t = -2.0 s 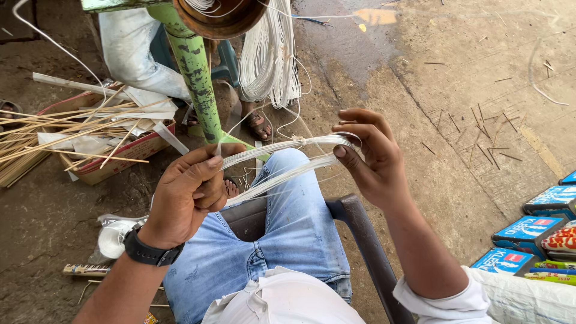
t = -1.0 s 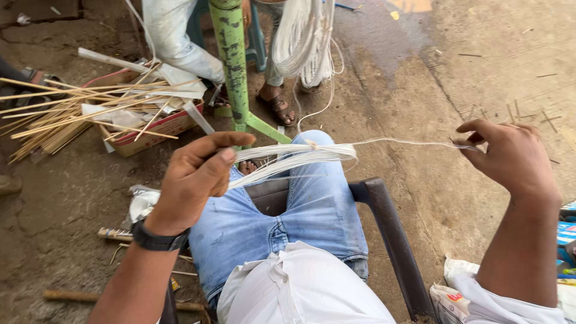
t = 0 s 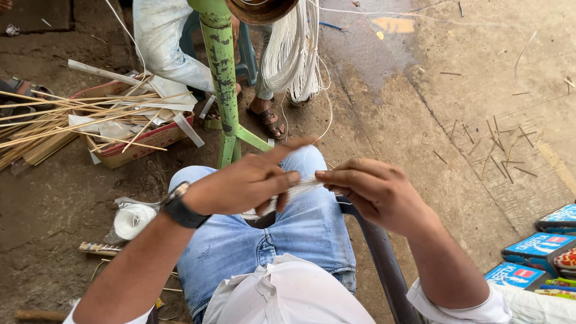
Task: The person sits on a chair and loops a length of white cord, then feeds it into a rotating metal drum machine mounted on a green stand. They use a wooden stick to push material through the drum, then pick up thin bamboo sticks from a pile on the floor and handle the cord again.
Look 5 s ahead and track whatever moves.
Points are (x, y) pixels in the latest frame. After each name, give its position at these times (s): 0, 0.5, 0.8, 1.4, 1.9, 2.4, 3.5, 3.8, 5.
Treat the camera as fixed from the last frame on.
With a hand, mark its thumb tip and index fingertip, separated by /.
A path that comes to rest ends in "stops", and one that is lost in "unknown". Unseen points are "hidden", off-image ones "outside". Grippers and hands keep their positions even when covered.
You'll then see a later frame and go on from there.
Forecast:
small coil of white cord: (295, 189) (299, 194) (315, 186) (307, 182) (289, 168) (282, 155) (287, 150) (280, 158) (308, 117)
left hand: (296, 181)/(309, 144) (317, 173)/(304, 195) (293, 179)/(283, 206) (289, 188)/(304, 185) (282, 166)/(279, 133) (252, 139)/(278, 97) (265, 120)/(298, 103) (245, 109)/(287, 125) (294, 72)/(319, 44)
right hand: (339, 191)/(323, 174) (324, 186)/(325, 169) (361, 190)/(353, 180) (333, 178)/(356, 142) (310, 155)/(305, 143) (317, 154)/(314, 140) (305, 185)/(315, 132) (305, 190)/(299, 150) (335, 116)/(324, 81)

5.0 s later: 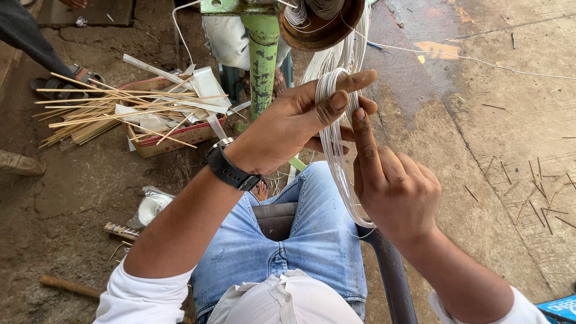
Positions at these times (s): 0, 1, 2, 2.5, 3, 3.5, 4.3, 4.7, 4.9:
small coil of white cord: (340, 148) (336, 115) (329, 114) (335, 105) (363, 114) (344, 110) (337, 100) (337, 94) (331, 99)
metal drum: (320, 18) hidden (318, 14) (320, 9) (327, 10) outside outside outside outside
left hand: (334, 104)/(364, 78) (284, 75)/(294, 45) (286, 57)/(304, 17) (294, 51)/(294, 35) (326, 75)/(319, 14) (306, 66)/(325, 14) (298, 58)/(302, 27) (298, 54)/(297, 49) (291, 54)/(300, 26)
right hand: (367, 150)/(363, 115) (371, 61)/(361, 27) (328, 31)/outside (338, 10)/outside (356, 27)/(346, 4) (361, 31)/(351, 9) (343, 31)/(341, 15) (341, 31)/(341, 19) (332, 39)/(327, 8)

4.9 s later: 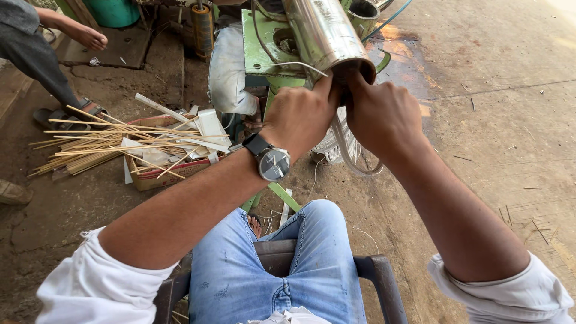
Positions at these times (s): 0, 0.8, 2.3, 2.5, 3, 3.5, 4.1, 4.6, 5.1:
small coil of white cord: (347, 144) (345, 147) (347, 132) (348, 138) (353, 133) (350, 134) (353, 134) (347, 138) (341, 130)
metal drum: (331, 38) (332, 46) (327, 44) (330, 46) (334, 53) (343, 64) (335, 49) (340, 52) (337, 54)
left hand: (315, 107)/(324, 86) (318, 108)/(314, 102) (324, 103)/(324, 93) (325, 103)/(324, 96) (323, 104)/(318, 100) (324, 102)/(322, 101) (324, 104)/(320, 90) (331, 106)/(337, 81) (314, 104)/(314, 89)
right hand: (351, 98)/(347, 76) (358, 101)/(362, 105) (351, 91)/(363, 93) (357, 94)/(362, 98) (353, 96)/(357, 104) (361, 90)/(373, 99) (348, 97)/(351, 96) (367, 100)/(359, 85) (364, 98)/(364, 101)

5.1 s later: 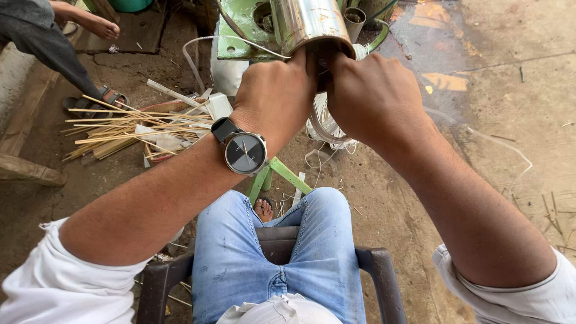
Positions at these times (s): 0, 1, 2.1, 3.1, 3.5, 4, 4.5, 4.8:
small coil of white cord: (322, 121) (336, 109) (340, 91) (345, 99) (340, 85) (337, 82) hidden hidden
left hand: (293, 91)/(291, 73) (301, 95)/(295, 82) (300, 86)/(296, 81) (306, 96)/(298, 99) (307, 73)/(306, 69) (302, 75)/(296, 73) (294, 88)/(292, 84) (291, 73)/(291, 69)
right hand: (346, 83)/(348, 87) (336, 84)/(354, 63) (340, 89)/(337, 80) (340, 80)/(353, 63) (344, 65)/(375, 79) (346, 65)/(357, 61) (329, 75)/(334, 57) (346, 73)/(339, 54)

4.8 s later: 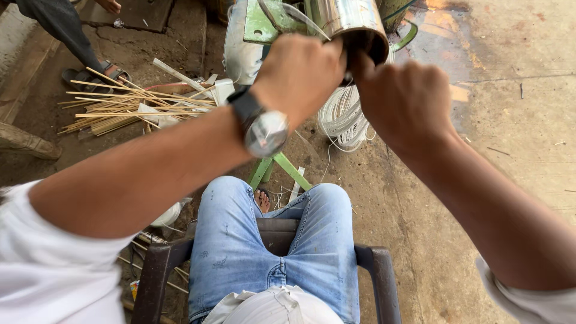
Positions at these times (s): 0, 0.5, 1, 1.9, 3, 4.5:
metal drum: (349, 25) (344, 19) (352, 18) (354, 27) (349, 12) (347, 15)
left hand: (319, 68)/(318, 65) (318, 71)/(324, 54) (312, 51)/(300, 53) (316, 67)/(330, 44) (313, 52)/outside (318, 44)/outside
right hand: (375, 75)/(370, 54) (360, 85)/(360, 56) (366, 59)/(369, 65) (348, 56)/(348, 45) (327, 50)/(314, 43) (342, 53)/(332, 30)

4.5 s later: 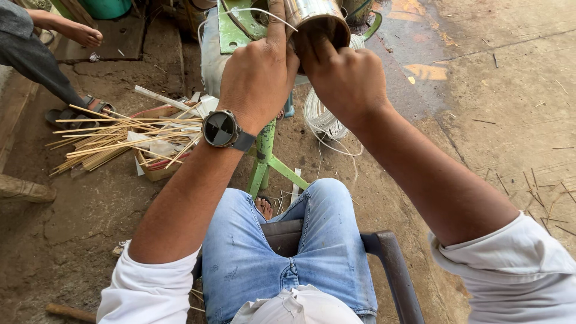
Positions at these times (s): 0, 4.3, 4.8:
metal drum: (317, 20) (303, 36) (304, 43)
left hand: (293, 50)/outside (286, 50)/(288, 30) unknown
right hand: (318, 56)/(305, 36) (285, 81)/(300, 31) unknown

